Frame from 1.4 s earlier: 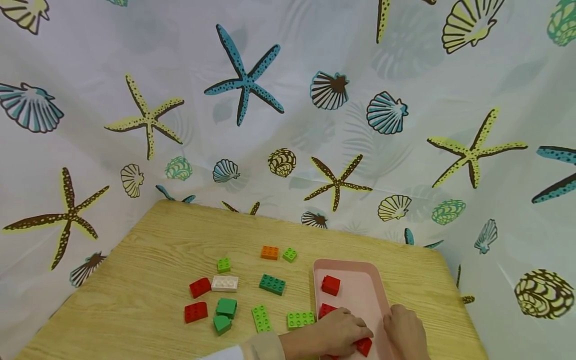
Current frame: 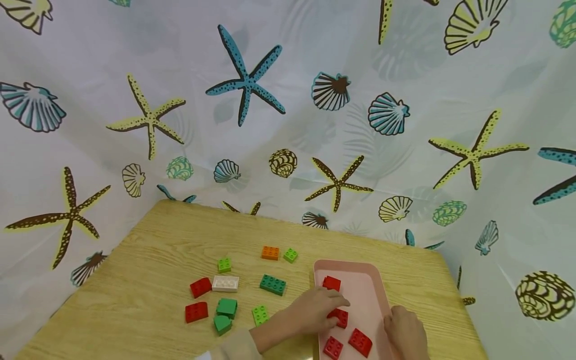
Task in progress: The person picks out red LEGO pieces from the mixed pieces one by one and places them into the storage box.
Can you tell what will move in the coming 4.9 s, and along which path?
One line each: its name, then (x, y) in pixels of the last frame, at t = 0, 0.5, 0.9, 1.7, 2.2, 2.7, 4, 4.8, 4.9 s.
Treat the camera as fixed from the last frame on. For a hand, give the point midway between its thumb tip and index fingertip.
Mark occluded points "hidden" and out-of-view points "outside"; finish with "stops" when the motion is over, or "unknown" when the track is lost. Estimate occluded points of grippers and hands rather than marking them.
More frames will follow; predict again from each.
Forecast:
left hand: (342, 307) (327, 293) (313, 281) (286, 269) (269, 266) (256, 267) (227, 271) (223, 274) (223, 274)

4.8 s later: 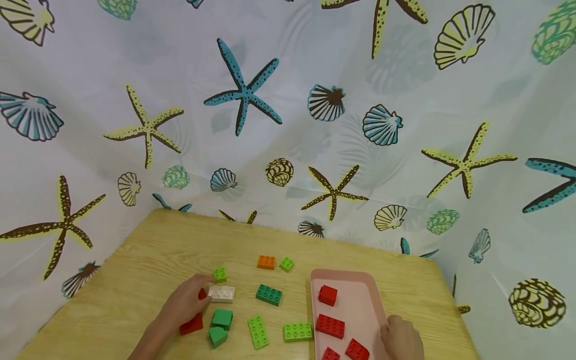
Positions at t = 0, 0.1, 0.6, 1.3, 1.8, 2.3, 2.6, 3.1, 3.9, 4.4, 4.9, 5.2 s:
red curved LEGO brick: (202, 294) (202, 294) (202, 294) (201, 295) (200, 296) (199, 296) (199, 294) (201, 290) (209, 286) (216, 285) (228, 288) (233, 290)
left hand: (219, 284) (219, 284) (217, 285) (213, 288) (211, 291) (207, 291) (208, 288) (210, 284) (217, 280) (225, 279) (235, 282) (240, 284)

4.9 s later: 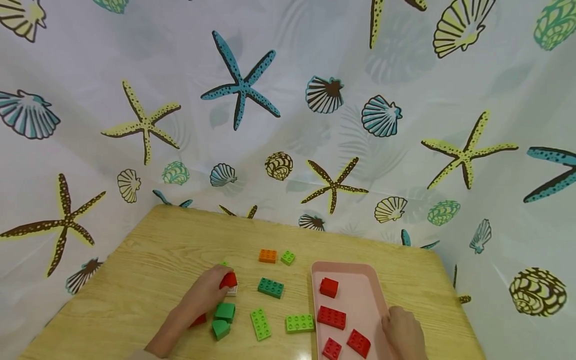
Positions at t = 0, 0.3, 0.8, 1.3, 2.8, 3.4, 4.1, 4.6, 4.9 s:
red curved LEGO brick: (229, 281) (234, 283) (240, 284) (250, 287) (290, 296) (309, 302) (330, 307) (341, 311) (350, 316)
left hand: (236, 276) (241, 278) (248, 279) (258, 281) (296, 290) (314, 295) (332, 300) (341, 305) (349, 309)

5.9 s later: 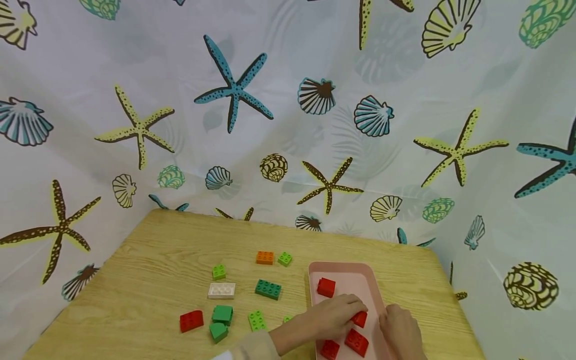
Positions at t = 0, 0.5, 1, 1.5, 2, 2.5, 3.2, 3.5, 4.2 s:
left hand: (358, 311) (362, 313) (365, 313) (366, 316) (363, 315) (362, 313) (358, 312) (360, 311) (355, 298)

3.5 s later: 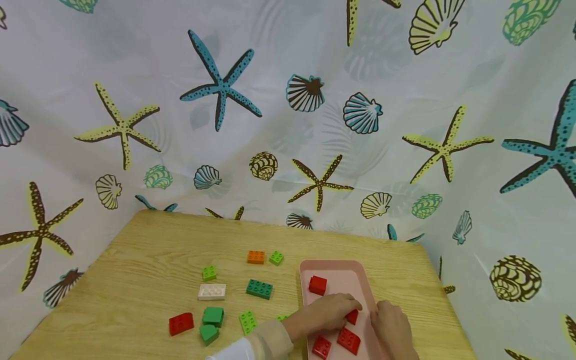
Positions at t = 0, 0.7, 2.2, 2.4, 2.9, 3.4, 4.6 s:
left hand: (351, 308) (346, 295) (295, 268) (285, 267) (267, 262) (248, 262) (218, 274)

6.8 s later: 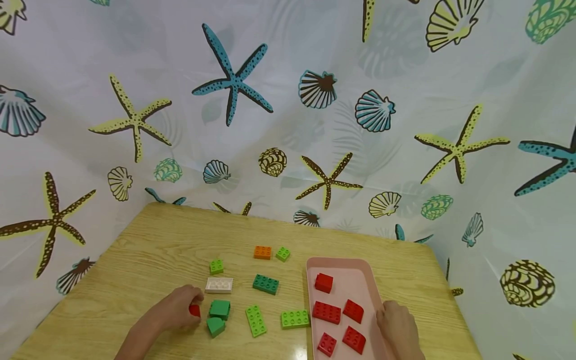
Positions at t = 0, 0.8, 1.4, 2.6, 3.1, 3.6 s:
red curved LEGO brick: (193, 312) (194, 310) (197, 297) (247, 284) (265, 286) (285, 287)
left hand: (208, 305) (201, 306) (208, 295) (253, 280) (271, 282) (287, 280)

